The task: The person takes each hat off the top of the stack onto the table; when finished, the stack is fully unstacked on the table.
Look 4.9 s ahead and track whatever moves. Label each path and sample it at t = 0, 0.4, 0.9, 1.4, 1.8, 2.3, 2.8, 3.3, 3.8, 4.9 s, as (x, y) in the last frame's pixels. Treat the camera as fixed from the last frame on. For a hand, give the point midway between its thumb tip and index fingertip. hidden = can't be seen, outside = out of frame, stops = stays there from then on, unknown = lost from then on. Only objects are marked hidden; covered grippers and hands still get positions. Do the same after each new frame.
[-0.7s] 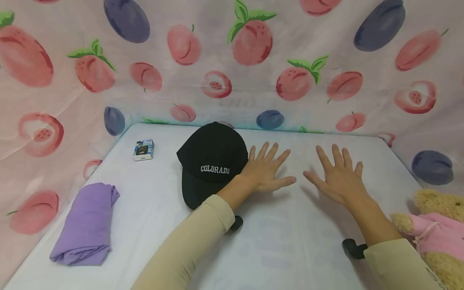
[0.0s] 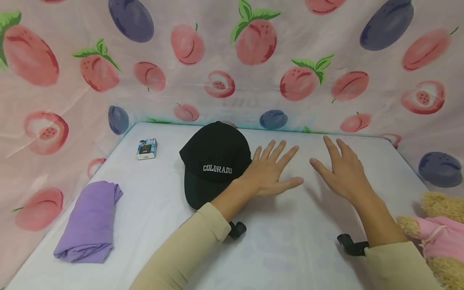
left hand: (300, 162) (296, 162) (287, 157) (272, 147) (259, 140) (229, 132) (197, 136) (198, 148) (196, 149) (200, 144)
right hand: (319, 149) (312, 144) (299, 138) (283, 135) (270, 133) (256, 136) (246, 149) (243, 157) (242, 156) (246, 149)

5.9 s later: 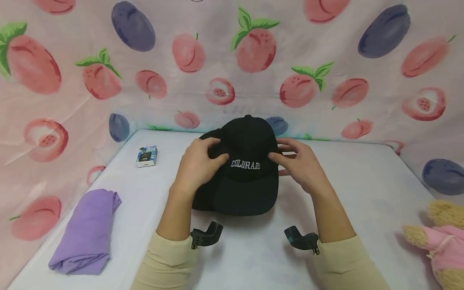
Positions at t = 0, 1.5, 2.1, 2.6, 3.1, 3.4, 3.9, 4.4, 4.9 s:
black cap with white COLORADO lettering: (245, 164) (291, 157) (305, 161) (312, 166) (321, 169) (326, 170) (332, 169) (338, 171) (345, 172)
left hand: (225, 148) (273, 141) (285, 147) (292, 154) (300, 159) (304, 161) (311, 165) (317, 166) (324, 167)
right hand: (271, 147) (318, 143) (329, 147) (336, 153) (347, 157) (352, 156) (360, 155) (361, 154) (357, 163)

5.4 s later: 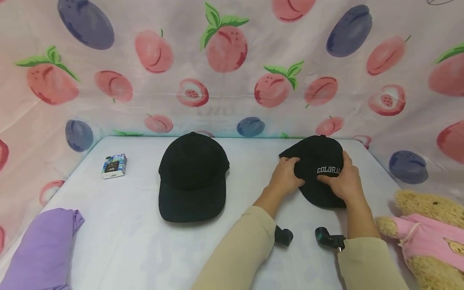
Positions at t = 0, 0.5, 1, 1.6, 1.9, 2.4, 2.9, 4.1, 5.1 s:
black cap with white COLORADO lettering: (321, 169) (326, 166) (332, 165) (337, 162) (341, 162) (345, 162) stops
left hand: (302, 169) (299, 173) (292, 178) (278, 179) (272, 178) (266, 176) (239, 169) (185, 150) (168, 153)
right hand: (333, 164) (340, 162) (346, 161) (352, 160) (355, 159) (359, 159) (359, 156) (323, 143) (277, 144)

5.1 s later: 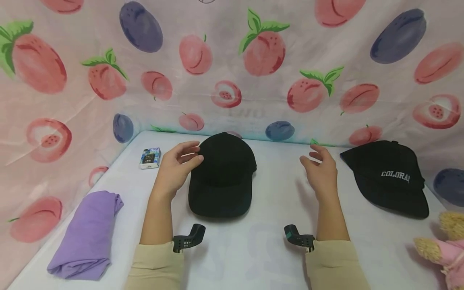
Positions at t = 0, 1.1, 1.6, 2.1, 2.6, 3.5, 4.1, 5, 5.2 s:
plain black cap: (222, 174) (222, 174) (221, 175) (222, 174) (222, 174) (221, 169) (226, 166) (234, 161) (237, 160)
left hand: (202, 150) (198, 160) stops
right hand: (308, 150) (253, 161) (249, 164) (250, 163) (249, 163) (249, 158) (253, 154) (263, 148) (266, 147)

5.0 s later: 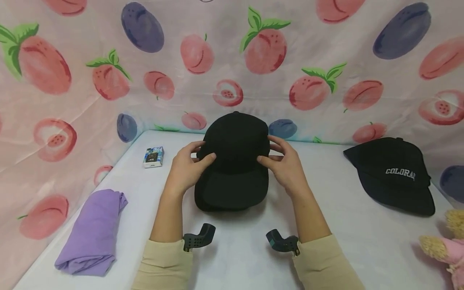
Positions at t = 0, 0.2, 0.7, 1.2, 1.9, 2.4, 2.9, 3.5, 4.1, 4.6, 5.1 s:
plain black cap: (235, 160) (238, 158) (243, 156) (249, 155) (261, 154) (272, 152) (284, 154) (290, 157) (298, 162) (304, 163) (311, 165)
left hand: (211, 148) (213, 147) (218, 146) (223, 145) (235, 143) (245, 142) (258, 144) (265, 147) (274, 152) (280, 153) (288, 158)
right hand: (264, 146) (267, 145) (272, 142) (278, 142) (291, 141) (302, 138) (314, 141) (318, 146) (325, 150) (330, 149) (336, 152)

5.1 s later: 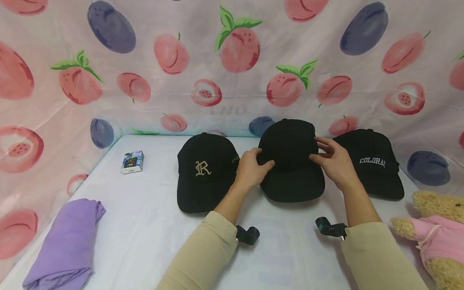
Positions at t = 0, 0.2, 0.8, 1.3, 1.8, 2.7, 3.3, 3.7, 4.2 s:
plain black cap: (290, 160) (293, 162) (300, 163) (303, 160) (303, 160) (310, 159) (315, 158) (318, 156) (318, 154)
left hand: (268, 154) (271, 155) (280, 155) (284, 153) (287, 154) (288, 167) (282, 174) (273, 170) (247, 159)
right hand: (313, 146) (316, 148) (323, 153) (321, 155) (316, 155) (325, 154) (330, 152) (334, 151) (335, 150)

